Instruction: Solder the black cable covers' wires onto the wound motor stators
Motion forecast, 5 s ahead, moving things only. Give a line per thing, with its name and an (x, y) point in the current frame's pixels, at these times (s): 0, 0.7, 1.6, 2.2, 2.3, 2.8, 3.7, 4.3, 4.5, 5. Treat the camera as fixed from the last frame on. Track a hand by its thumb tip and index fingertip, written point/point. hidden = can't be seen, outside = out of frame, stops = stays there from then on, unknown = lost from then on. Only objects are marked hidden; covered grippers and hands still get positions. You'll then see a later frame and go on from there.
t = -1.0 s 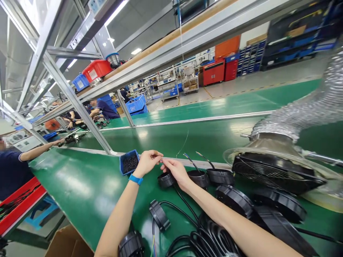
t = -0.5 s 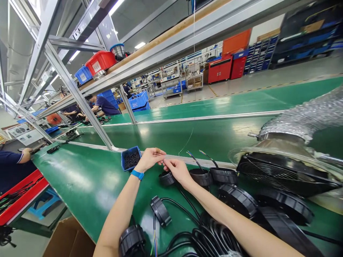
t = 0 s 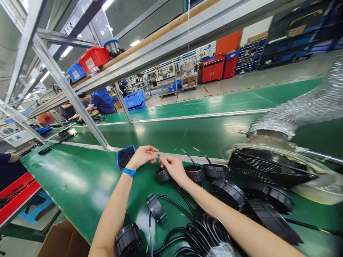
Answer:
black round cable cover with wires: (162, 175) (163, 174) (164, 174) (182, 165) stops
black round cable cover with wires: (156, 208) (156, 208) (156, 208) (151, 208) (153, 207) (159, 184) (163, 183) (165, 180) stops
left hand: (159, 157)/(158, 152) (158, 161)/(159, 154) (158, 158)/(158, 153) (132, 155)/(132, 155) (132, 156)/(132, 156) (131, 152)/(132, 154) (141, 146)/(140, 147) (155, 150)/(152, 147) stops
right hand: (158, 156)/(158, 164) (156, 161)/(158, 168) (159, 160)/(160, 166) (146, 223)/(134, 207) (151, 222)/(147, 214) (153, 167)/(150, 169) (151, 165)/(149, 168) (155, 158)/(154, 162) stops

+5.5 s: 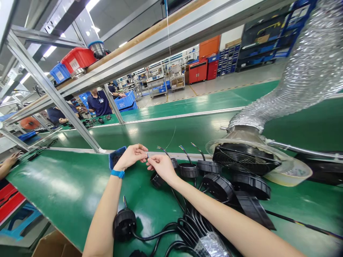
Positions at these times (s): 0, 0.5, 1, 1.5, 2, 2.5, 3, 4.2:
left hand: (149, 156)/(148, 152) (149, 152)/(147, 149) (149, 151)/(146, 149) (148, 150)/(145, 148) (148, 151)/(145, 149) (149, 154)/(147, 152) (131, 146)/(128, 147) (149, 149)/(146, 147)

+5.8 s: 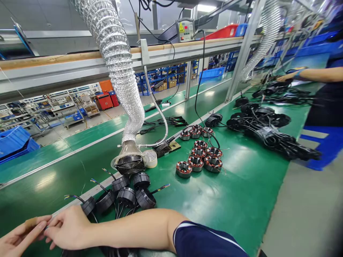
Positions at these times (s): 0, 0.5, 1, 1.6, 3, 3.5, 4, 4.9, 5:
black round cable cover with wires: (72, 251) (74, 248) (76, 244) (72, 246) stops
right hand: (47, 237)/(46, 241) (56, 249)/(61, 249) (53, 232)/(45, 235) outside unknown

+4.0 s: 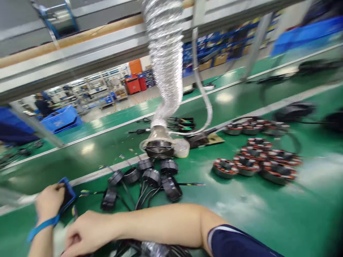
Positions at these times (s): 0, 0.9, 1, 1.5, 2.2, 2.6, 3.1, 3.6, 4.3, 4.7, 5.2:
black round cable cover with wires: hidden (78, 256) (79, 254) (90, 209) (93, 205) (91, 208) stops

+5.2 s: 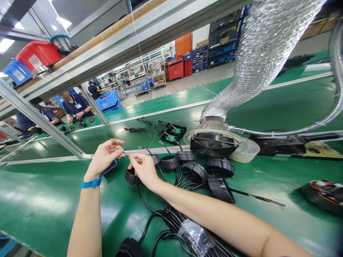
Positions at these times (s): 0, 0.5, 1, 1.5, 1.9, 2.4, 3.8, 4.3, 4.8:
black round cable cover with wires: (131, 176) (132, 176) (131, 176) (131, 177) (131, 177) (128, 182) (129, 184) (129, 184) hidden
black round cable cover with wires: (129, 249) (129, 249) (129, 249) (129, 249) (129, 249) (129, 249) outside (123, 222) (119, 194)
left hand: (124, 149)/(123, 144) (128, 151)/(126, 148) (128, 147)/(126, 143) (130, 147)/(130, 146) (131, 154)/(130, 156) (125, 161)/(124, 162) (114, 165)/(113, 164) unknown
right hand: (129, 156)/(127, 162) (130, 156)/(127, 162) (130, 156)/(127, 162) (129, 156)/(126, 163) (129, 157)/(124, 158) (128, 170)/(128, 176) outside unknown

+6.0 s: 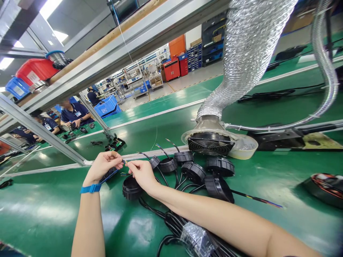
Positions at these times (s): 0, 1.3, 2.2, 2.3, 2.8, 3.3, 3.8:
left hand: (124, 158)/(122, 160) (125, 163)/(123, 166) (125, 160)/(124, 159) (124, 159)/(124, 159) (125, 159)/(124, 160) (124, 164)/(128, 161) (124, 160)/(127, 151)

